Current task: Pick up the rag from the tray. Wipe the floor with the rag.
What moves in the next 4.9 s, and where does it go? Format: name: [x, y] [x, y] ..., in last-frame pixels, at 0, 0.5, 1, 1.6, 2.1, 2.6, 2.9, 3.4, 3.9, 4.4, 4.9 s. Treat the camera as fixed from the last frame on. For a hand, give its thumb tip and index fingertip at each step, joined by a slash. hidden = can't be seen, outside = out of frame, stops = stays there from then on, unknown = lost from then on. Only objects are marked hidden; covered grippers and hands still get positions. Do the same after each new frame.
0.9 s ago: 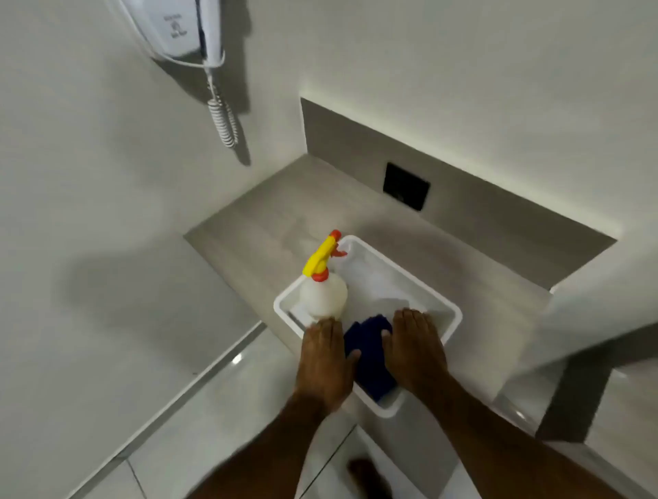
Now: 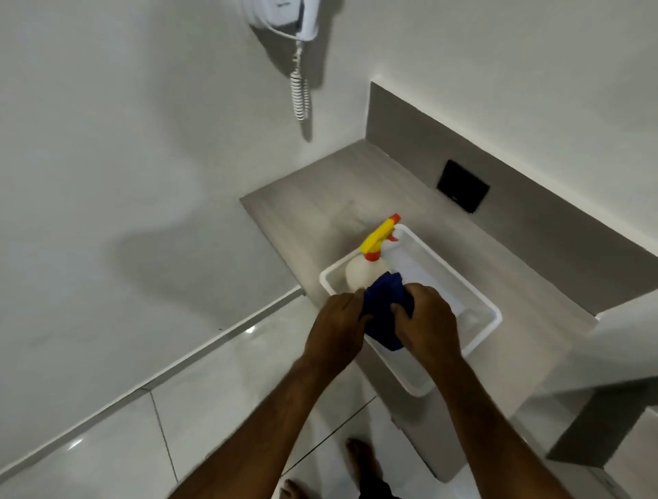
blue rag: [386, 309] [239, 355] [270, 407] [286, 419] [277, 418] [275, 417] [282, 391] [286, 386] [309, 384] [318, 390] [314, 397]
left hand: [369, 316]/[367, 299] [230, 366]/[222, 346] [269, 444]/[247, 422] [277, 459]/[251, 424] [277, 454]/[248, 418] [277, 454]/[248, 418] [277, 455]/[248, 419] [277, 455]/[247, 419] [280, 451]/[250, 414] [289, 438]/[270, 396] [290, 436]/[270, 396]
right hand: [393, 304]/[402, 293] [251, 350]/[256, 337] [277, 405]/[280, 401] [290, 414]/[285, 396] [276, 436]/[271, 414] [275, 433]/[269, 413] [286, 401]/[277, 387] [279, 401]/[283, 383] [302, 397]/[309, 380] [312, 402]/[321, 385] [305, 406]/[317, 392]

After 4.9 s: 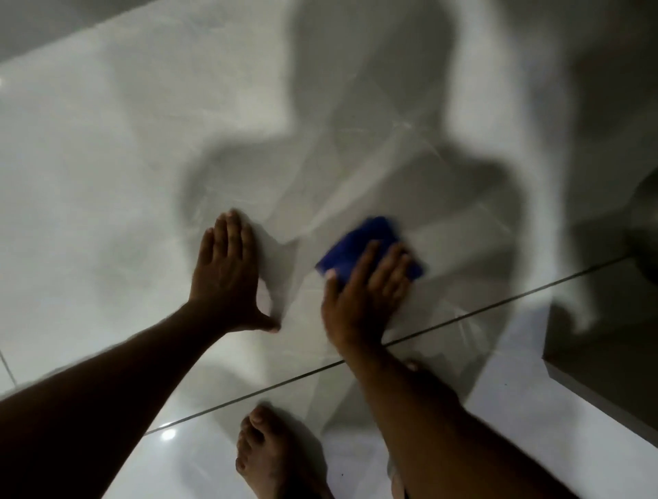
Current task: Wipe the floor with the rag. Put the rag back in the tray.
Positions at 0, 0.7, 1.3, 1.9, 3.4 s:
blue rag: [367, 255] [277, 283] [264, 320] [258, 331] hidden
left hand: [284, 334]/[241, 220] [233, 339]/[178, 236] [222, 344]/[174, 277] [265, 358]/[240, 352] unknown
right hand: [337, 269]/[376, 241] [296, 313]/[264, 271] [237, 346]/[268, 309] [288, 384]/[283, 341] unknown

